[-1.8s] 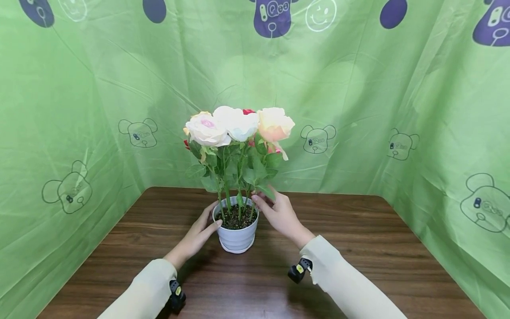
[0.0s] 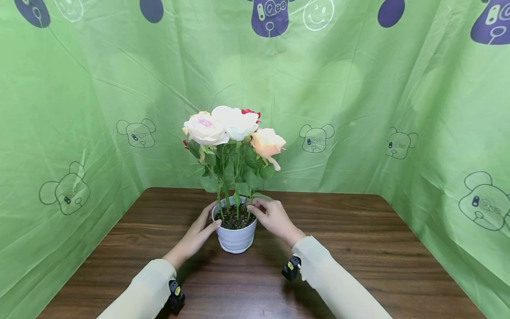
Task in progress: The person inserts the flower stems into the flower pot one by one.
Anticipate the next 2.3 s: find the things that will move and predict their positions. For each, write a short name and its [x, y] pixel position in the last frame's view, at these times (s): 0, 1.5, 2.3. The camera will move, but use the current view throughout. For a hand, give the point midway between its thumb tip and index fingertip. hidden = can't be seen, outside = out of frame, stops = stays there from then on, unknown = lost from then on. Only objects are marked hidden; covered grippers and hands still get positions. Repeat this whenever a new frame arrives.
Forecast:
peach artificial rose with stem: [266, 146] [250, 154] [252, 154]

